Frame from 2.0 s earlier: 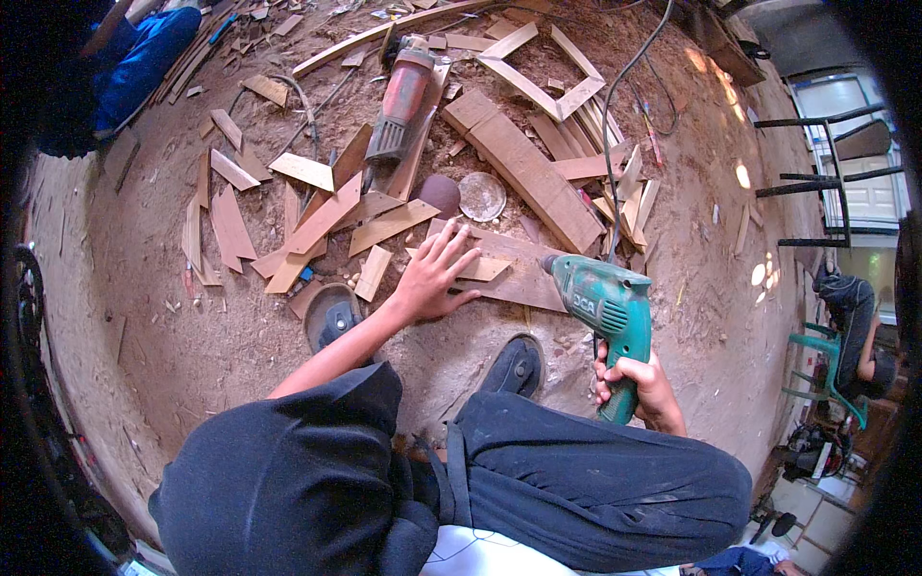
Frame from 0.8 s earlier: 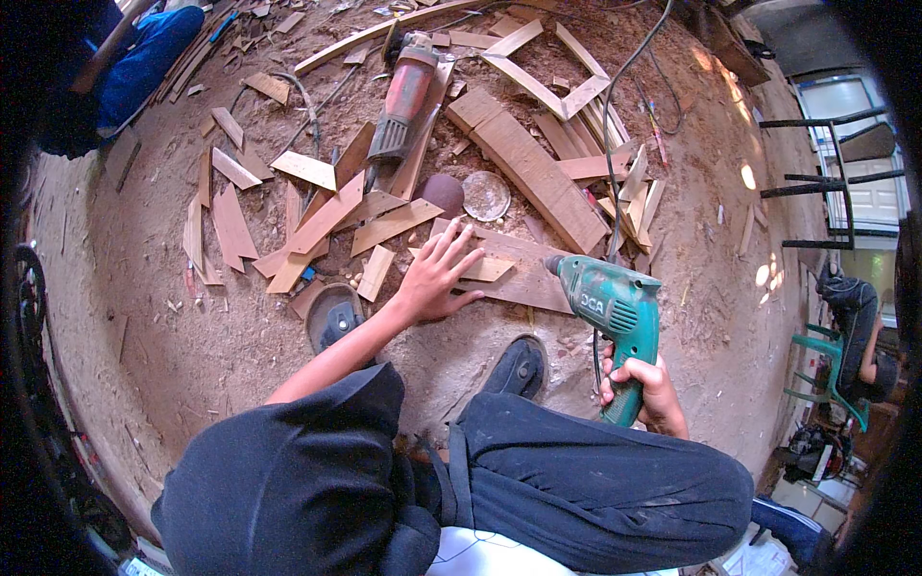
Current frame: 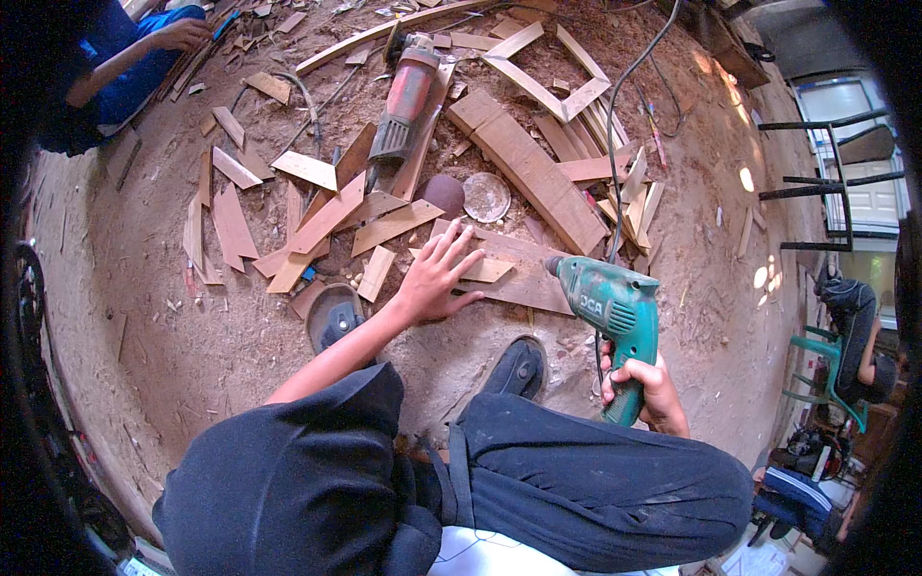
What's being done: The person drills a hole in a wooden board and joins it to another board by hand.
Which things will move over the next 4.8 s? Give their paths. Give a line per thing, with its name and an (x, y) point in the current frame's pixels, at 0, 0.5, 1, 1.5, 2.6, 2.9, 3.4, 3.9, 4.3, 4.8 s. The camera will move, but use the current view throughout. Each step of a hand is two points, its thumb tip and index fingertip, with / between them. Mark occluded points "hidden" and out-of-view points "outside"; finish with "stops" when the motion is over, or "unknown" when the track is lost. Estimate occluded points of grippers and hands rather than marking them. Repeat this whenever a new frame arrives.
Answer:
green electric drill: (612, 304) (616, 294) (609, 302) (615, 290) (633, 251) (620, 253) (623, 274) (576, 256) (583, 263) (586, 264)
left hand: (481, 294)/(484, 249) (473, 292)/(477, 249) (482, 293)/(486, 248) (482, 291)/(489, 246) (471, 291)/(483, 256) (463, 265)/(477, 241) (509, 280)/(523, 250) (500, 277)/(512, 246) stops
right hand: (620, 373)/(607, 350) (636, 371)/(619, 345) (624, 372)/(614, 346) (609, 358)/(607, 341) (604, 312)/(606, 296) (594, 321)/(592, 303) (599, 342)/(601, 318) (558, 333)/(572, 309) (555, 326)/(567, 299) (556, 331)/(559, 305)

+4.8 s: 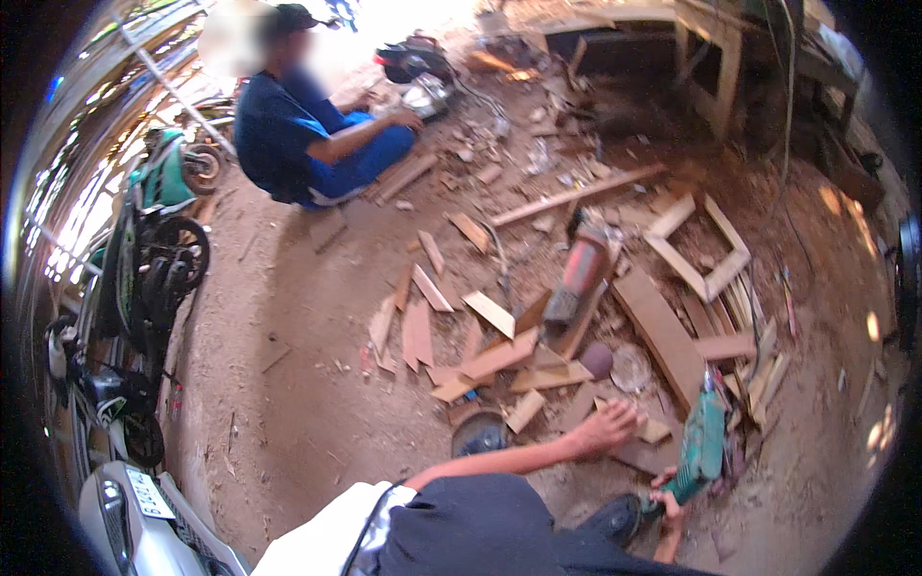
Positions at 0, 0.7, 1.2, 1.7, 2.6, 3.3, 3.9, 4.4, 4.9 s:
green electric drill: (703, 436) (704, 441) (704, 445) (702, 441) (709, 444) (705, 444) (716, 441) (713, 437) (722, 497)
left hand: (621, 437)/(643, 412) (626, 441)/(645, 416) (624, 440)/(647, 414) (628, 440)/(643, 416) (626, 441)/(646, 414) (628, 445)/(647, 416) (632, 439)/(647, 415) (622, 440)/(643, 414) (630, 453)/(644, 434)
right hand: (659, 494)/(670, 472) (661, 501)/(669, 474) (656, 503)/(672, 477) (658, 500)/(667, 476) (670, 500)/(675, 474) (663, 500)/(672, 474) (685, 491)/(681, 483) (687, 488)/(683, 474) (699, 562)/(697, 540)

